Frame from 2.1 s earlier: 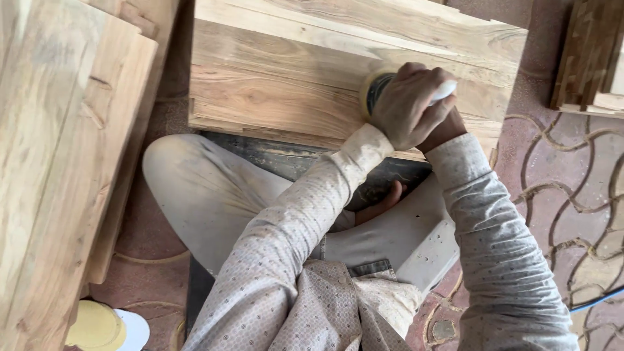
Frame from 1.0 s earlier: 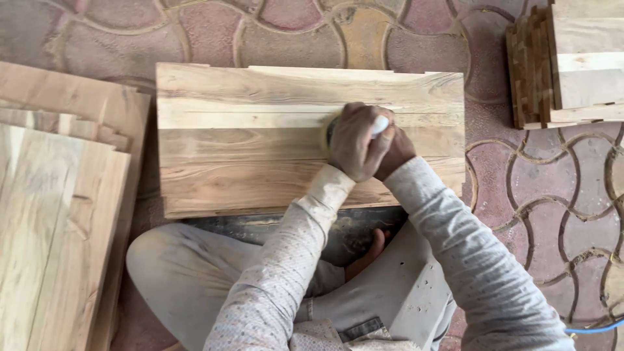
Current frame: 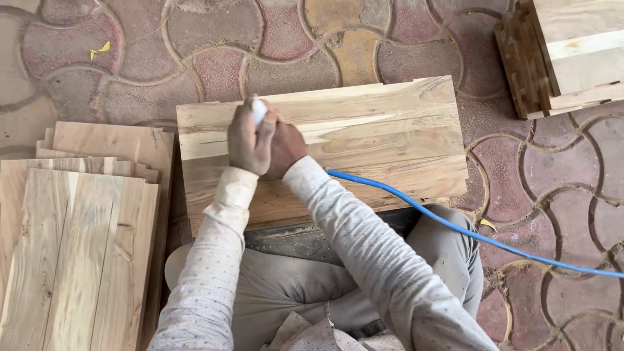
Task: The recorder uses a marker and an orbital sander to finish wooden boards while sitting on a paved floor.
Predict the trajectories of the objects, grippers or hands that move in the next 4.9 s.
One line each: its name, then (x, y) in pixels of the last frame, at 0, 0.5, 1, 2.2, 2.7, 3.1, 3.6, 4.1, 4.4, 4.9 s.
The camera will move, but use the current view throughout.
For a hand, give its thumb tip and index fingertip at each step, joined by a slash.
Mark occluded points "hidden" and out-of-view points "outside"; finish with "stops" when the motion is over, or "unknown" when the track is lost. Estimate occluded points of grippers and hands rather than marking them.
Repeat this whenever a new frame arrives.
orbital sander with blue hose: (265, 146) (380, 130) (451, 125) (286, 115) (250, 120) (222, 125) (187, 130) (271, 131) (372, 114) hidden
small white glue bottle: (258, 110) (411, 97) (520, 105) (263, 61) (412, 51) (297, 41) (129, 79) (224, 79) (342, 52) (463, 41)
left hand: (273, 111)/(271, 111) (423, 103)/(415, 95) (525, 116)/(517, 106) (277, 62)/(275, 60) (424, 57)/(415, 56) (313, 40)/(316, 45) (143, 82)/(147, 80) (239, 79)/(242, 83) (352, 57)/(353, 54) (474, 47)/(463, 36)
right hand: (250, 140)/(257, 122) (372, 123)/(381, 119) (420, 108)/(423, 99) (254, 106)/(264, 83) (372, 81)/(385, 66) (295, 98)/(304, 74) (162, 110)/(168, 91) (253, 105)/(260, 98) (353, 87)/(364, 70) (445, 91)/(469, 59)

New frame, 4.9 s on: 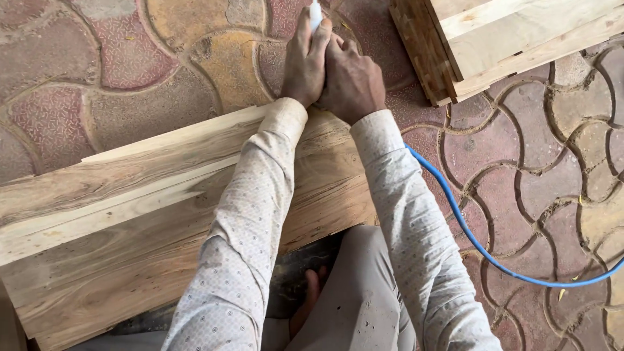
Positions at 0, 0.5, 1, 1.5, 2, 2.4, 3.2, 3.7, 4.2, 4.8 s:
orbital sander with blue hose: hidden hidden hidden hidden (12, 279) (141, 220) (169, 210) (158, 213) (155, 232) (150, 197)
small white glue bottle: (315, 17) (354, 54) (316, 45) (110, 122) outside (54, 177) (92, 176) (79, 184) (77, 205) (60, 154)
left hand: (325, 25)/(317, 9) (365, 59)/(363, 55) (325, 50)/(324, 48) (123, 127)/(137, 118) outside (58, 185)/(83, 164) (99, 178)/(108, 161) (88, 187)/(100, 174) (84, 209)/(99, 190) (68, 164)/(82, 141)
right hand: (309, 86)/(324, 41) (337, 109)/(362, 69) (306, 102)/(325, 61) (153, 162)/(156, 127) outside (102, 206)/(104, 172) (144, 187)/(139, 159) (132, 201)/(126, 170) (137, 220)/(126, 194) (128, 175)/(114, 146)

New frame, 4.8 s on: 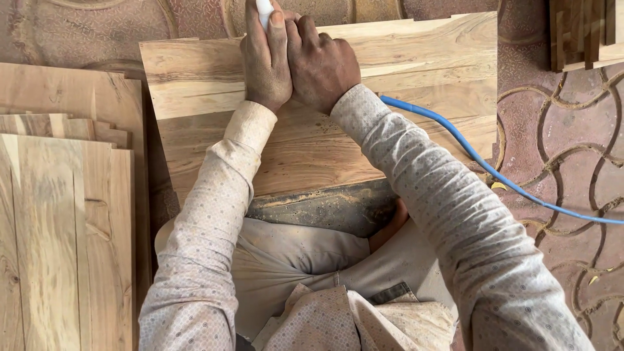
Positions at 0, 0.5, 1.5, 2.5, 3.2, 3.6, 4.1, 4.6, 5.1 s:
orbital sander with blue hose: (310, 80) (299, 133) (380, 104) (420, 92) (457, 105) (447, 112) (445, 117) (443, 83) (435, 65)
small white glue bottle: (264, 10) (249, 85) (377, 41) (423, 21) (391, 132) (349, 169) (348, 174) stops
left hand: (277, 18)/(277, 5) (262, 89)/(271, 90) (391, 45)/(385, 46) (432, 28)/(423, 29) (401, 133)/(395, 124) (358, 169)/(355, 155) (359, 173)/(355, 160) stops
right hand: (288, 56)/(294, 20) (274, 115)/(282, 100) (361, 88)/(389, 60) (403, 71)/(430, 47) (448, 113)/(482, 75) (444, 124)/(475, 88) (440, 123)/(473, 84) (439, 93)/(470, 54) (431, 82)/(461, 39)

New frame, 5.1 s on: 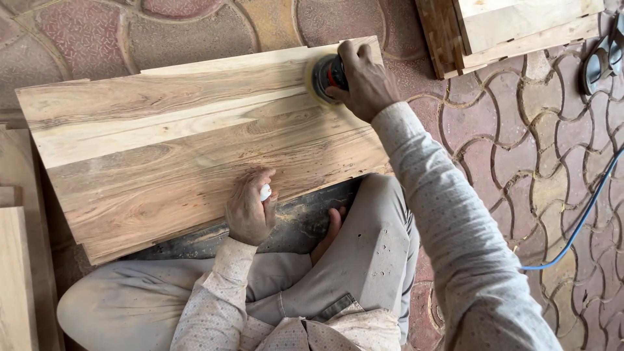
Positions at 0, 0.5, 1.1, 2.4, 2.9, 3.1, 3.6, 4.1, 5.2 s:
orbital sander with blue hose: (330, 78) (341, 62) (333, 80) (317, 95) (320, 99) (326, 92) (329, 105) (323, 109) (333, 99)
small white glue bottle: (265, 192) (264, 193) (264, 194) (327, 19) (322, 24) (329, 21) (330, 28) (329, 37) (339, 30)
left hand: (276, 187)/(268, 178) (276, 189)/(269, 180) (276, 189)/(268, 179) (340, 16)/(336, 15) (336, 29)/(333, 23) (341, 22)/(337, 25) (344, 23)/(339, 15) (341, 44)/(330, 16) (348, 36)/(345, 31)
right hand: (329, 94)/(346, 55) (339, 80)/(355, 45) (336, 100)/(345, 59) (297, 96)/(312, 84) (295, 94)/(311, 73) (297, 93)/(315, 73) (301, 99)/(318, 78) (331, 121)/(321, 100) (309, 101)/(324, 79)

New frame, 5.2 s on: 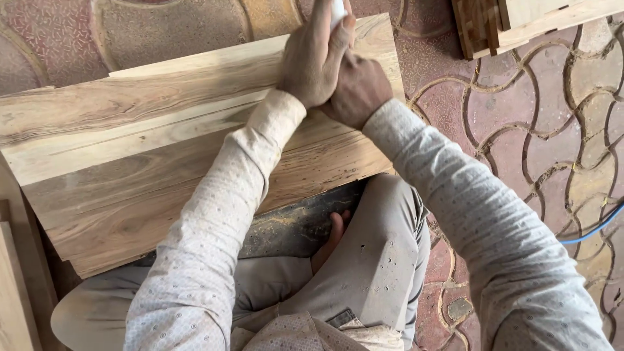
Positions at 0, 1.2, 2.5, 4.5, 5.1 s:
orbital sander with blue hose: (331, 96) hidden (300, 124) (190, 119) (169, 137)
small white glue bottle: (337, 12) hidden (284, 45) hidden (119, 73)
right hand: (306, 94)/(324, 65) (317, 57)/(342, 31) (273, 92)/(290, 77) (157, 126)/(164, 94) (147, 127)/(156, 104)

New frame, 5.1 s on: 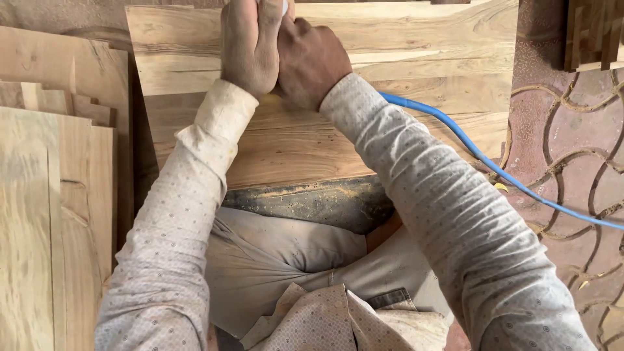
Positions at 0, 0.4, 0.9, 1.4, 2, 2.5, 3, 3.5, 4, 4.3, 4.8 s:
orbital sander with blue hose: (291, 80) (285, 80) (293, 90) (318, 99) (326, 100) (345, 112) (349, 94) (360, 118) (360, 112) (368, 89) (317, 133)
small white glue bottle: (285, 7) outside (259, 3) (298, 8) (316, 9) (344, 35) (349, 7) (361, 44) (367, 29) (378, 3) (303, 64)
left hand: outside/(277, 1) outside (267, 20)/(271, 7) (310, 19)/(312, 4) (330, 20)/outside (354, 38)/(353, 21) (365, 11)/(360, 9) (374, 50)/(368, 45) (380, 33)/(376, 22) (391, 9)/(384, 2) (314, 69)/(311, 59)
right hand: (265, 70)/(279, 50) (259, 70)/(275, 47) (269, 86)/(283, 69) (291, 86)/(305, 63) (307, 80)/(321, 69) (325, 98)/(337, 86) (333, 74)/(348, 67) (339, 108)/(350, 97) (341, 91)/(352, 85) (350, 70)/(361, 63) (292, 119)/(301, 104)

